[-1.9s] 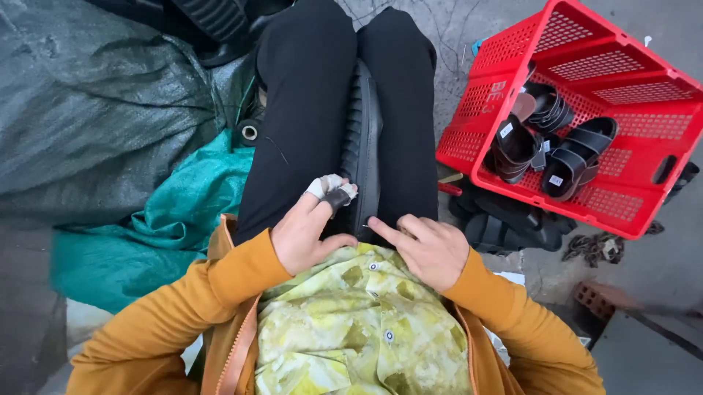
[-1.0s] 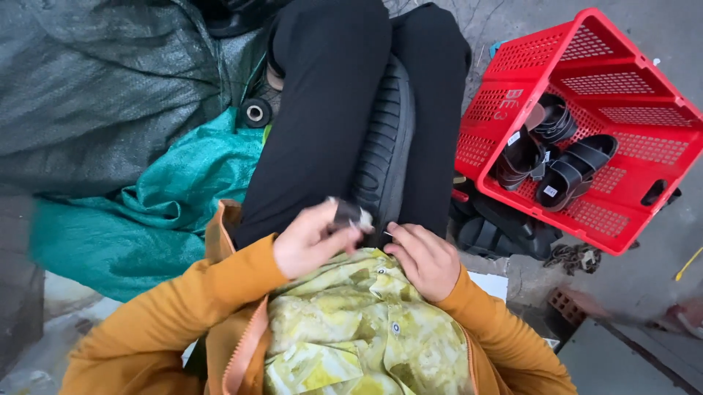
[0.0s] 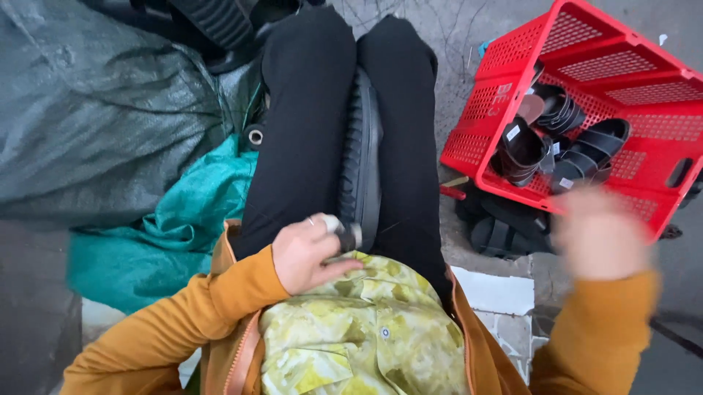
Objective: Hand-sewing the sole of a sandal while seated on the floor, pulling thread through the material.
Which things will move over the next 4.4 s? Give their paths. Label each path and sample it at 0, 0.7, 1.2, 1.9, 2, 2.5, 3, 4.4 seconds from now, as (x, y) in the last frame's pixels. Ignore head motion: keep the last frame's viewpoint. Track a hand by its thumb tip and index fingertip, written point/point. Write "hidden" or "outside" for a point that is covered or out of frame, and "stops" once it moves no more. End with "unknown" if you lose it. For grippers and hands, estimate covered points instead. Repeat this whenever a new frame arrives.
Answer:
sewing awl: (398, 240) (386, 231) (385, 227) (374, 229) (369, 225) (390, 233) (418, 222) (373, 220)
left hand: (357, 263)/(344, 239) (313, 113)/(296, 117) (358, 240)/(348, 189) (350, 234)/(351, 223) (346, 229)/(343, 210) (361, 253)/(357, 255) (350, 237)/(333, 232) (354, 237)/(340, 216)
right hand: (566, 208)/(553, 188) (393, 240)/(372, 220) (396, 234)/(371, 218) (372, 238)/(371, 220) (374, 239)/(368, 221) (398, 247)/(386, 233) (462, 231)/(457, 204) (375, 231)/(374, 215)

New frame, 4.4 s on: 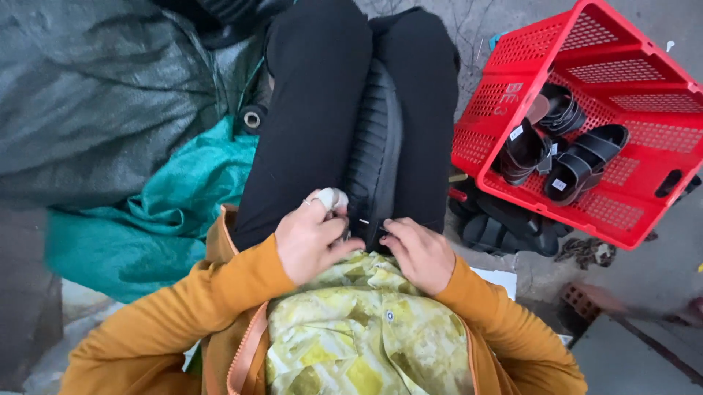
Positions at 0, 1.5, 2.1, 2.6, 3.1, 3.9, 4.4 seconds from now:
black sandal with ribbed sole: (373, 151) (380, 164) (389, 158) (389, 158) (380, 157) (378, 151) (376, 151)
sewing awl: (382, 227) (418, 243) (430, 264) (410, 232) (404, 231) (388, 224) (402, 232)
left hand: (366, 249)/(351, 226) (367, 273)/(357, 271) (377, 177)/(366, 215) (362, 209)/(375, 159) (377, 255)/(373, 179) (376, 251)/(364, 171) (370, 256)/(373, 179)
right hand: (383, 238)/(383, 222) (441, 249)/(433, 236) (407, 257)/(399, 251) (413, 243)/(400, 222) (417, 240)/(389, 221) (388, 236)/(389, 223) (410, 242)/(379, 222)

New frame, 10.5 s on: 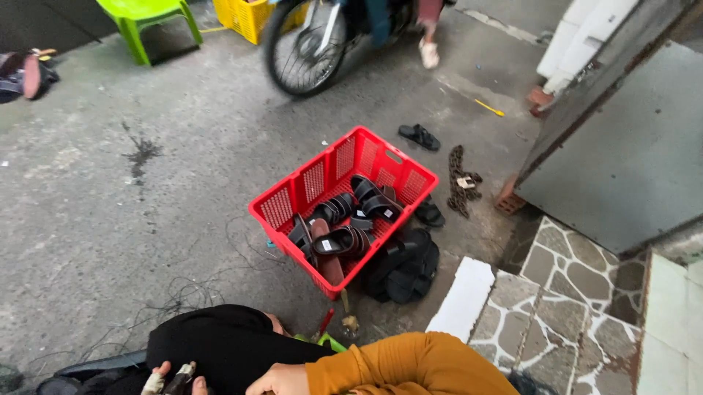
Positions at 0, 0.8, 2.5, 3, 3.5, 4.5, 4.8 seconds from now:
left hand: (199, 376)/(168, 367) (201, 383)/(187, 374) unknown

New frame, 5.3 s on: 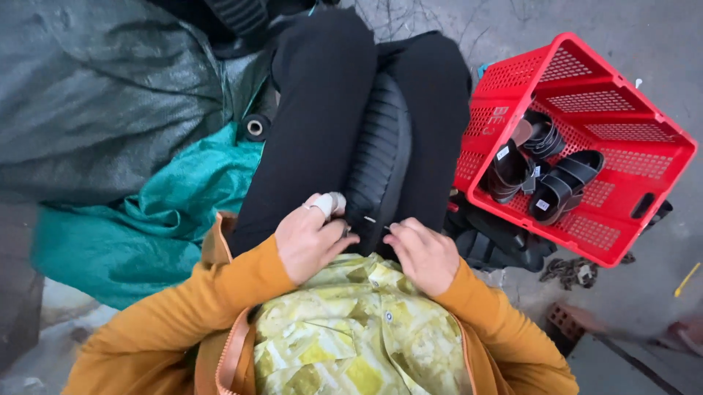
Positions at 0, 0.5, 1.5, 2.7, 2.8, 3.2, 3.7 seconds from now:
sewing awl: (387, 227) (393, 230) (406, 238) (405, 225) (403, 226) (388, 223) (441, 240)
left hand: (359, 237)/(343, 227) (356, 243)/(358, 215) (368, 242)/(350, 246) (375, 239)/(373, 176) (375, 239)/(372, 178) (366, 256)/(349, 241) (390, 237)/(374, 233)
right hand: (386, 240)/(389, 229) (397, 243)/(388, 224) (410, 255)/(411, 212) (419, 234)/(390, 214) (412, 239)/(389, 219) (384, 234)/(389, 220) (445, 259)/(419, 238)

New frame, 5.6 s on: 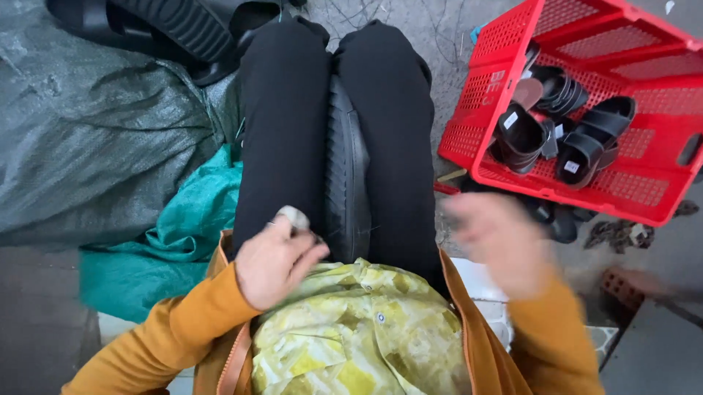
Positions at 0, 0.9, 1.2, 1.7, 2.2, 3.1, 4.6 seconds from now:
black sandal with ribbed sole: (347, 168) (344, 162) (346, 160) (351, 158) (344, 155) (338, 161) (336, 149)
sewing awl: hidden (380, 221) (381, 220) (367, 218) (371, 216) (414, 208) (363, 208)
left hand: (327, 250)/(308, 244) (352, 232)/(337, 175) (352, 236)/(341, 174) (355, 236)/(336, 189) (345, 220)/(332, 207) (336, 231)/(317, 211) (333, 244)/(325, 220)
right hand: (485, 220)/(468, 198) (397, 229)/(365, 212) (395, 227)/(363, 211) (368, 229)/(366, 219) (376, 231)/(356, 213) (457, 223)/(427, 192) (365, 214)/(355, 197)

